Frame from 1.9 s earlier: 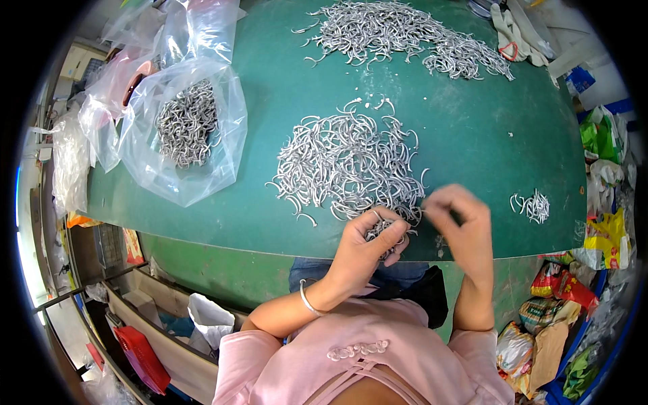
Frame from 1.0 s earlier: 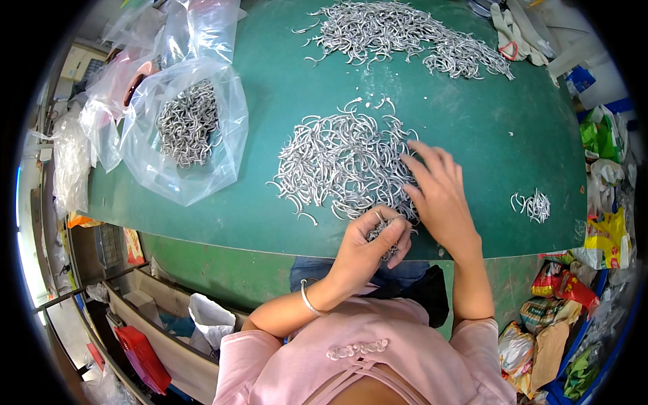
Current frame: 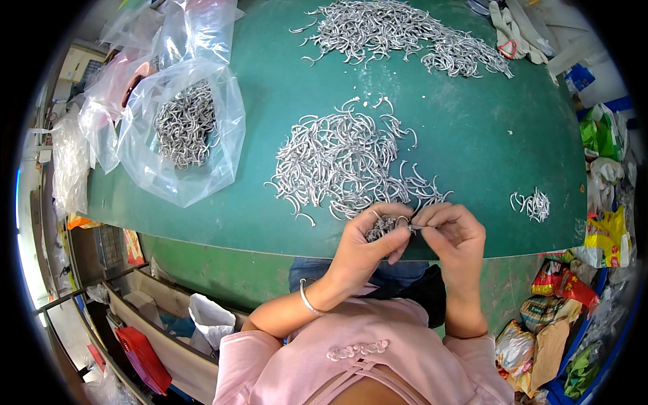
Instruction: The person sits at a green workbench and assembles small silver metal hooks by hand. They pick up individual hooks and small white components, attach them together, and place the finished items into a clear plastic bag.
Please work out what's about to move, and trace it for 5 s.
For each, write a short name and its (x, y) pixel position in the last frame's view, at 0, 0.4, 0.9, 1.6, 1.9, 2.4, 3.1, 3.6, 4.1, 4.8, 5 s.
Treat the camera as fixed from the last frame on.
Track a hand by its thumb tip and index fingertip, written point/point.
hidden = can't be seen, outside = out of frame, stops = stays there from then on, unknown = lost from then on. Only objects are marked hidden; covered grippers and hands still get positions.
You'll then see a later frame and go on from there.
bunch of small silver hooks: (383, 228) (375, 233) (373, 229) (370, 230) (379, 229) (372, 233) (375, 241) (381, 246) (374, 236) (381, 254) (379, 260)
small curved silver hook: hidden (434, 182) (458, 173) hidden hidden hidden hidden hidden hidden hidden hidden
small curved silver hook: hidden hidden hidden hidden hidden hidden (417, 191) (412, 232) hidden hidden hidden
left hand: (400, 225)/(408, 216) (387, 219)/(388, 226) (386, 215)/(393, 218) (390, 221)/(390, 222) (399, 228)/(401, 224) (384, 217)/(389, 222) (376, 213)/(383, 226) (397, 226)/(410, 224) (384, 215)/(389, 226) (402, 233)/(412, 239) (397, 234)/(412, 246)
right hand: (422, 229)/(429, 221) (425, 197)/(432, 188) (468, 185)/(474, 183) (436, 193)/(440, 187) (411, 232)/(415, 223) (422, 196)/(421, 187) (425, 195)/(428, 184) (416, 241)/(415, 231) (422, 195)/(426, 187) (410, 244)/(414, 236) (405, 256)/(410, 247)

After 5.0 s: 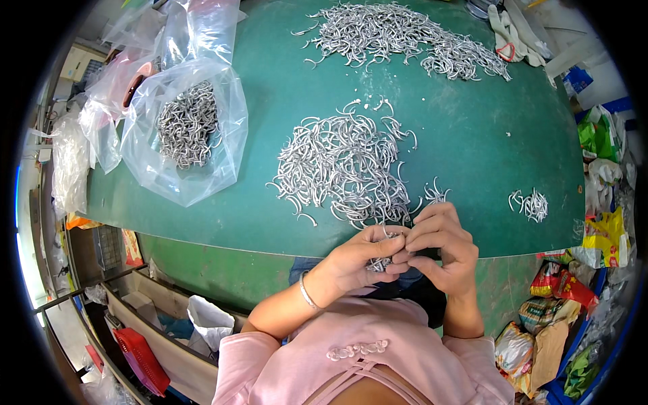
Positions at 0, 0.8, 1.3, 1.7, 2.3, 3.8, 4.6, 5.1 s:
bunch of small silver hooks: (380, 259) (381, 238) (385, 243) (385, 244) (381, 239) (370, 236) (377, 228) (374, 226)
small curved silver hook: hidden hidden hidden (451, 194) (414, 231) hidden hidden hidden
left hand: (398, 233)/(412, 245) (399, 226)/(406, 223) (387, 222)/(392, 235) (383, 211)/(395, 227) (400, 230)/(405, 234) (389, 221)/(386, 232) (400, 224)/(406, 212) (394, 218)/(401, 213)
right hand: (405, 256)/(410, 246) (446, 209)/(450, 204) (439, 208)/(443, 198) (455, 201)/(452, 191) (426, 231)/(431, 224) (437, 198)/(443, 194) (412, 214)/(413, 208) (410, 220)/(410, 211)

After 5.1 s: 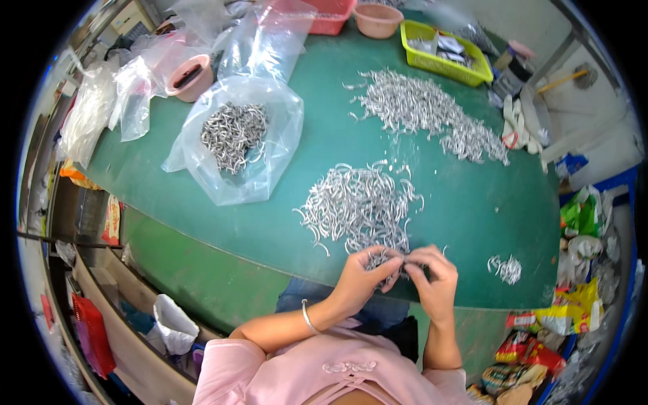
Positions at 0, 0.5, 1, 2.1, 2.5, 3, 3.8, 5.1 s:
bunch of small silver hooks: (379, 264) (349, 244) (328, 236) (365, 275) (374, 282) (384, 279) (394, 294) (394, 282)
left hand: (398, 261)/(402, 258) (367, 235)/(375, 237) (342, 228)/(350, 229) (365, 244)/(382, 252) (374, 255)/(391, 260) (398, 269)/(399, 274) (412, 287)/(419, 293) (413, 272)/(418, 273)
right hand: (409, 265)/(410, 258) (402, 147)/(401, 154) (368, 71)/(366, 75) (442, 266)/(445, 263) (426, 256)/(431, 254) (445, 272)/(450, 266) (416, 302)/(416, 298) (449, 266)/(457, 253)

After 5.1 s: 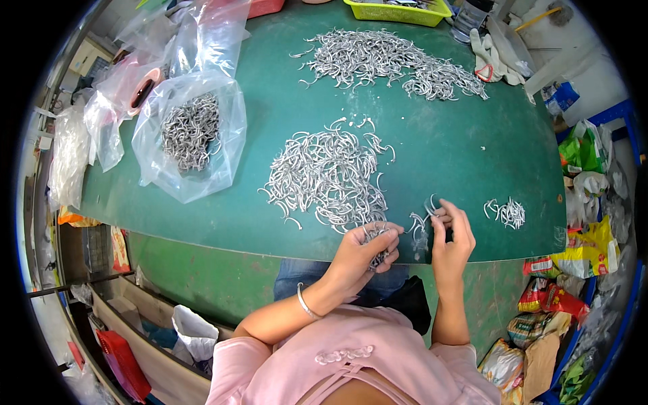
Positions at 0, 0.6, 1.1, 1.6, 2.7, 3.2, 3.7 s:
small curved silver hook: hidden hidden hidden hidden (433, 214) (415, 233) (407, 237)
left hand: (393, 232)/(401, 232) (386, 227)/(392, 234) (396, 235)/(403, 231) (387, 226)/(393, 227) (384, 227)/(391, 226) (398, 243)/(403, 233) (399, 247)/(402, 241)
right hand: (439, 219)/(444, 204) (434, 226)/(438, 219) (413, 243)/(417, 238) (438, 218)/(440, 213) (437, 220)/(439, 214) (421, 230)/(422, 224) (413, 235)/(413, 230)

